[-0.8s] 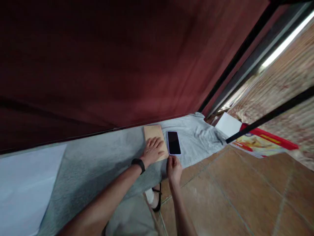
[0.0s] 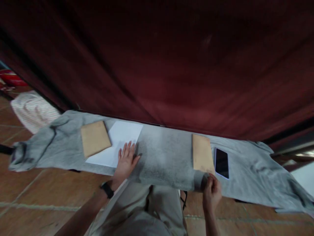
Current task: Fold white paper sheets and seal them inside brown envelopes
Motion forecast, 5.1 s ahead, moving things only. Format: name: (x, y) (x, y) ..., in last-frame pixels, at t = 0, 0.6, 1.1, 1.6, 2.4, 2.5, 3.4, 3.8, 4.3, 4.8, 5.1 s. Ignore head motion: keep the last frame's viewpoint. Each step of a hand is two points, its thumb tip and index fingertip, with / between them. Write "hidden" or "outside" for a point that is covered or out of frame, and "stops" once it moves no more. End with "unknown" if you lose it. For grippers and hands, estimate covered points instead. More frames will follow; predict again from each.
white paper sheet: (119, 143) (119, 143) (119, 144) (149, 152) (162, 154) (162, 154) (159, 151) stops
left hand: (138, 155)/(135, 144) (129, 163)/(128, 155) (127, 162)/(130, 162) (161, 167)/(164, 165) (147, 156)/(146, 147) (147, 156)/(146, 147) (160, 154)/(162, 147) (169, 147)/(171, 141) (152, 142)/(151, 135) (144, 146)/(146, 140) (145, 145)/(148, 141)
right hand: (211, 179)/(209, 175) (174, 171)/(174, 164) (175, 171)/(174, 163) (180, 170)/(177, 164) (178, 160)/(176, 156) (178, 159)/(176, 155) (161, 166)/(162, 157) (160, 165)/(162, 156) (160, 165)/(162, 155) (160, 165)/(163, 156) (163, 163)/(166, 155)

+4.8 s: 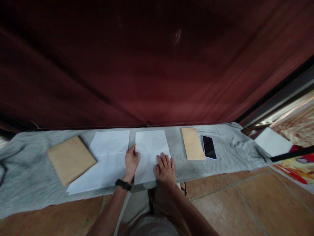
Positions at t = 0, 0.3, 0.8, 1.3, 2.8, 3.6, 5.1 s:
left hand: (136, 152)/(137, 145) (137, 151)/(138, 146) (138, 151)/(139, 147) (151, 151)/(149, 143) (153, 171)/(151, 160) (149, 174)/(147, 161) (160, 150)/(155, 141)
right hand: (157, 166)/(158, 156) (159, 164)/(160, 155) (155, 148)/(155, 141) (151, 141)/(152, 135) (156, 153)/(156, 145) (150, 175)/(152, 163) (164, 176)/(165, 164)

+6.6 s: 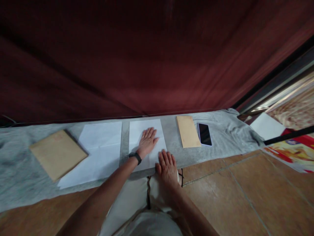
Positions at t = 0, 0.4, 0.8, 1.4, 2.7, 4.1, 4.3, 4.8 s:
left hand: (157, 138)/(156, 130) (155, 170)/(157, 158) (147, 174)/(150, 164) (146, 174)/(151, 164) (141, 174)/(151, 166) (128, 162)/(129, 163) (128, 157)/(128, 161) (129, 149)/(129, 153)
right hand: (158, 164)/(159, 154) (159, 164)/(160, 154) (160, 164)/(160, 154) (156, 171)/(153, 161) (161, 167)/(157, 160) (166, 155)/(166, 159) (165, 151)/(165, 155) (163, 143)/(165, 146)

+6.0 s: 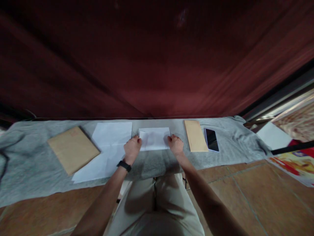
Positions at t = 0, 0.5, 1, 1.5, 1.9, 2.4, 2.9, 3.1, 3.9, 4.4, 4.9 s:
left hand: (139, 140)/(138, 141) (139, 136)/(138, 138) (140, 137)/(138, 137) (140, 137)/(138, 137) (140, 136)/(138, 136) (155, 140)/(154, 134) (154, 141)/(153, 134) stops
right hand: (169, 138)/(172, 139) (169, 134)/(171, 135) (169, 134)/(171, 134) (163, 135)/(165, 131) (156, 140)/(157, 133) (156, 140)/(157, 133) (157, 140)/(157, 134) (157, 140)/(157, 133) (157, 139)/(158, 133) (167, 139)/(171, 132) (155, 135)/(155, 130)

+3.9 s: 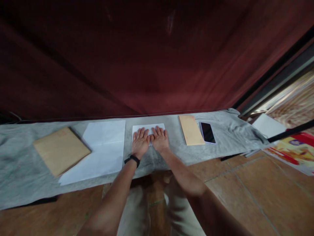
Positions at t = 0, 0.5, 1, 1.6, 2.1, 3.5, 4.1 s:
left hand: (148, 138)/(148, 131) (149, 138)/(148, 131) (146, 138)/(147, 131) (145, 135)/(144, 128) (143, 135)/(140, 128) (146, 139)/(143, 132) (137, 136)/(136, 130)
right hand: (152, 136)/(153, 130) (162, 136)/(166, 129) (149, 132)/(149, 127) (152, 133)/(152, 127) (160, 132)/(162, 125) (159, 134)/(160, 127) (165, 132)/(166, 131)

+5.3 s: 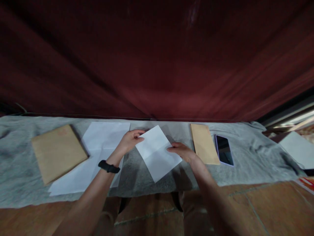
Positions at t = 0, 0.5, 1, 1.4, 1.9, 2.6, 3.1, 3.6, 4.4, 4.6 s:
left hand: (145, 140)/(146, 134) (141, 137)/(141, 128) (141, 138)/(143, 129) (160, 163)/(161, 151) (169, 181)/(166, 172) (170, 196)/(174, 174) (171, 204)/(177, 182) (154, 166)/(157, 156) (142, 148)/(143, 136) (141, 147)/(144, 137)
right hand: (167, 150)/(166, 150) (165, 155)/(163, 154) (165, 153)/(166, 159) (167, 151)/(171, 161) (142, 162)/(137, 157) (143, 148)/(140, 140) (144, 144)/(142, 135) (164, 141)/(163, 135) (169, 141)/(169, 141) (169, 141)/(167, 138)

